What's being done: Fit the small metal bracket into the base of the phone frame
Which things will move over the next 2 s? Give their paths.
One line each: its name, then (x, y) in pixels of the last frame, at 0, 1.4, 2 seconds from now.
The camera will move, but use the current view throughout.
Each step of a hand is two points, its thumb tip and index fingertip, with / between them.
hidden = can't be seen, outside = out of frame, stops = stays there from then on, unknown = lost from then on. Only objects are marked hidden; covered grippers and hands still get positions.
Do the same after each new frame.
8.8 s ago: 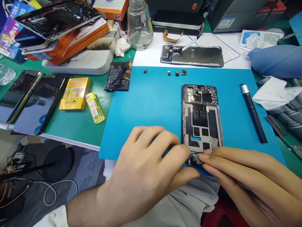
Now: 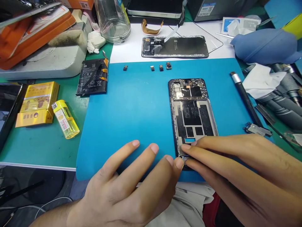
left hand: (173, 175)/(171, 168) (165, 185)/(177, 165) (165, 172)/(180, 170)
right hand: (201, 162)/(188, 155) (195, 182)/(197, 161) (193, 149)/(184, 154)

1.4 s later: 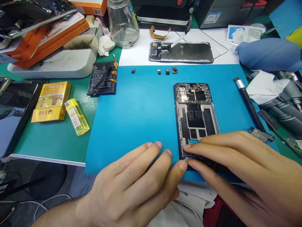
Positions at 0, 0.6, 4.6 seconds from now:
small black and silver metal bracket: (261, 135) (261, 135) outside
left hand: (169, 184)/(181, 165) (168, 171)/(183, 170) (164, 180)/(164, 188)
right hand: (197, 183)/(199, 163) (197, 150)/(187, 155) (286, 176)/outside

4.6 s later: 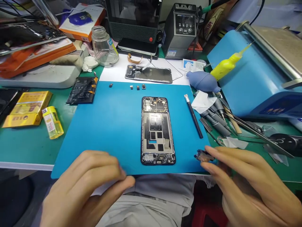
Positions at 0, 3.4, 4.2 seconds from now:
small black and silver metal bracket: (204, 156) (145, 166) (155, 164)
left hand: (123, 170)/(122, 176) (150, 168)/(157, 158) (149, 163)/(156, 153)

